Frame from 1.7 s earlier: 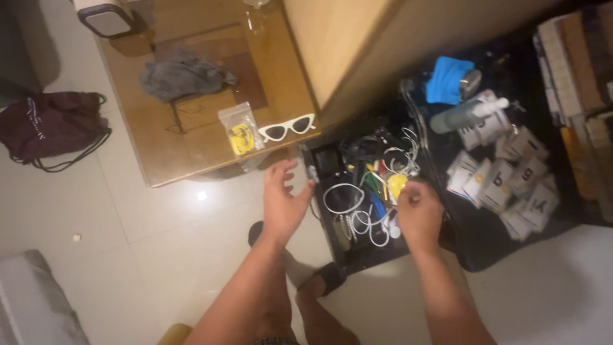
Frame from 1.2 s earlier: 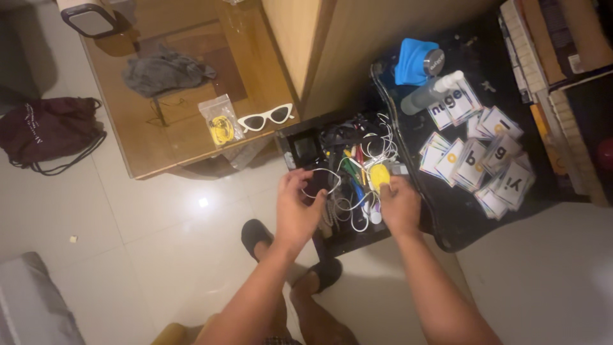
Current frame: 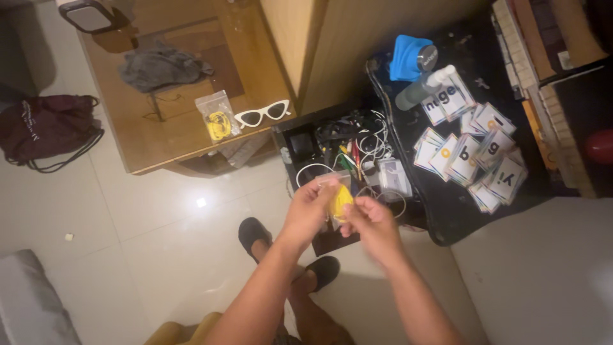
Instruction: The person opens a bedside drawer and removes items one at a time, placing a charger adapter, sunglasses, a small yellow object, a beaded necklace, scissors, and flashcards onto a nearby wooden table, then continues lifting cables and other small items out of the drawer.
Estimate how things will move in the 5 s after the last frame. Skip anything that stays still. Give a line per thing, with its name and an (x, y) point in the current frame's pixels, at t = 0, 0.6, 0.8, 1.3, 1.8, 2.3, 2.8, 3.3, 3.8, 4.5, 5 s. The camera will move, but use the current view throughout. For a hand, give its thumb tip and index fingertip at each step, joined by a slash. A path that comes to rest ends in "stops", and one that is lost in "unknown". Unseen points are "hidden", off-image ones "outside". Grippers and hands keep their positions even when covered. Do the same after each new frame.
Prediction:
yellow coiled cord in clear zip bag: (341, 201) (313, 189) (302, 184) (275, 172) (250, 156) (224, 136) (218, 122) stops
left hand: (333, 185)/(345, 186) (304, 172)/(316, 172) (292, 167)/(305, 167) (264, 156)/(276, 154) (240, 143)/(252, 144) (210, 117)/(222, 121) (216, 130)/(204, 120) (213, 132)/(204, 122) (216, 128)/(202, 120) (220, 132)/(207, 119) (227, 128)/(213, 115)
right hand: (346, 207)/(341, 206) (310, 201)/(303, 205) (299, 196)/(291, 199) (274, 182)/(267, 188) (248, 167)/(243, 173) (233, 147)/(234, 155) (232, 135)/(228, 140) (236, 136)/(235, 140) (237, 139)/(247, 137) (232, 138)/(241, 129) (264, 132)/(269, 122)

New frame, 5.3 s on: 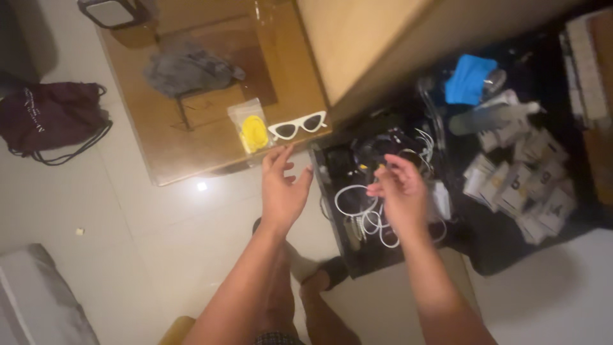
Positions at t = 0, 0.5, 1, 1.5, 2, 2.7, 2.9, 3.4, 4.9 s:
small white and silver tube: hidden hidden hidden hidden (398, 213) (403, 231) (405, 239) (422, 256) (341, 136)
left hand: (310, 168)/(292, 146) (352, 211)/(342, 190) (373, 238)/(368, 220) (379, 247)/(374, 229) (375, 247)/(369, 231) (364, 240)/(358, 224) (376, 242)/(371, 224) (405, 244)/(400, 229) (313, 181)/(308, 163)
right hand: (381, 171)/(385, 158) (436, 214)/(435, 206) (422, 237)/(427, 227) (424, 241)/(434, 225) (389, 218)/(400, 201) (400, 218)/(392, 217) (406, 226)/(394, 226) (421, 241)/(405, 238) (337, 140)/(340, 130)

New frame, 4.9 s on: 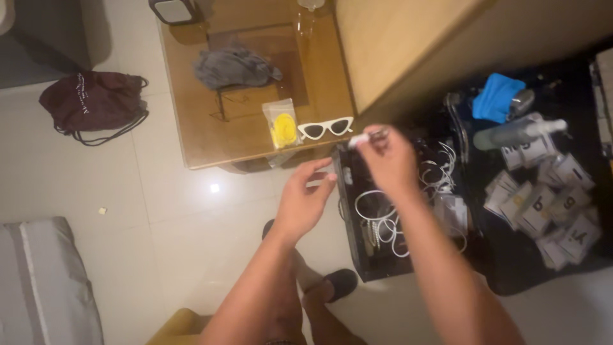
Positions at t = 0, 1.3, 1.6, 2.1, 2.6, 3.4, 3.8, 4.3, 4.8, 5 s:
small white and silver tube: (365, 138) (354, 107) stops
white pearl necklace: hidden hidden hidden (377, 228) (378, 232) (405, 247) (420, 245) (352, 137) (310, 82) (304, 79)
left hand: (334, 177)/(330, 161) (297, 151)/(295, 145) (302, 151)/(300, 142) (353, 199)/(349, 177) (360, 240)/(349, 214) (397, 255)/(399, 225) (421, 248)/(422, 237) (351, 175)/(361, 180) (319, 125)/(330, 133) (317, 119)/(328, 127)
right hand: (360, 143)/(364, 134) (348, 110)/(355, 104) (349, 116)/(360, 105) (414, 209)/(414, 205) (363, 238)/(368, 235) (398, 242)/(394, 238) (415, 230)/(401, 214) (361, 100)/(352, 88) (317, 50)/(315, 48) (307, 48)/(304, 47)

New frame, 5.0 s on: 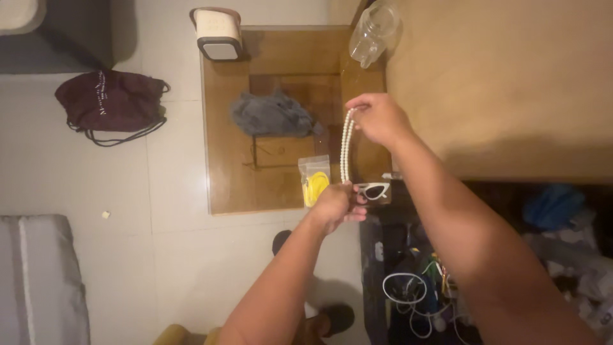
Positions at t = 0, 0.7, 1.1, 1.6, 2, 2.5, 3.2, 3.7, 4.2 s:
white pearl necklace: (347, 147) (336, 142) stops
blue-handled scissors: (427, 301) (427, 301) (427, 301) (427, 301) (427, 301) (427, 301) (427, 301) (426, 292) (460, 319)
left hand: (349, 181)/(359, 190) (345, 179)/(355, 188) (346, 182)/(354, 189) (335, 167)/(336, 171) (333, 171)/(327, 161) (352, 201)/(347, 177) (389, 321)/(379, 279) (382, 333)/(371, 291) outside/(393, 317)
right hand: (353, 112)/(349, 108) (339, 109)/(334, 106) (336, 119)/(338, 109) (331, 109)/(344, 104) (324, 119)/(337, 103) (390, 173)/(395, 166) (431, 320)/(440, 306) (421, 295)/(428, 293) (455, 311)/(458, 310)

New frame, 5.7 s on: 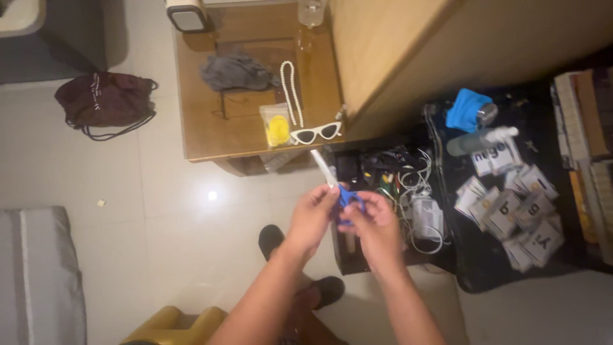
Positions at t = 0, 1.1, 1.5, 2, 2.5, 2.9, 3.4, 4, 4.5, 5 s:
blue-handled scissors: (340, 190) (316, 107) (313, 106) (311, 109) stops
cream bottle with black cap: (351, 241) (351, 241) (351, 241) (351, 241) (351, 241) (351, 241) (346, 232) (353, 232) (374, 235) (382, 238)
left hand: (335, 190)/(346, 189) (269, 153)/(268, 152) (267, 151)/(266, 149) (266, 152)/(264, 150) (288, 162)/(284, 154) (323, 205)/(317, 192) (332, 235)/(322, 223) (332, 237)/(323, 225) (343, 237)/(334, 224) (365, 223)/(361, 227)
right hand: (350, 209)/(356, 196) (315, 117)/(321, 110) (311, 117)/(321, 107) (308, 119)/(320, 110) (318, 132)/(321, 122) (390, 211)/(391, 206) (340, 237)/(353, 219) (350, 235)/(353, 228) (374, 233)/(375, 228) (380, 235)/(368, 223)

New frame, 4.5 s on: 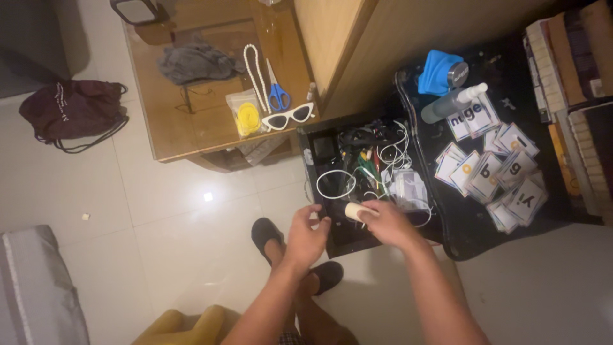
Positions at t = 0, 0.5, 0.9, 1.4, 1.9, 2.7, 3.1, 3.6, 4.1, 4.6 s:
cream bottle with black cap: (359, 213) (362, 215) (319, 124) (299, 67) (299, 85) stops
left hand: (327, 219)/(318, 207) (343, 201)/(341, 207) (321, 139)/(316, 114) (260, 119)/(256, 112) (257, 122)/(253, 114) (259, 123)/(256, 114) (264, 121)/(256, 109) (309, 160)/(301, 143) (317, 207)/(312, 195) (313, 223)/(309, 210)
right hand: (360, 211)/(361, 206) (361, 212)/(350, 201) (319, 150)/(321, 128) (296, 81)/(300, 60) (301, 98)/(301, 77) (300, 103)/(299, 77) (301, 100)/(310, 60) (393, 174)/(399, 166) (353, 224)/(352, 214) (343, 220)/(337, 208)

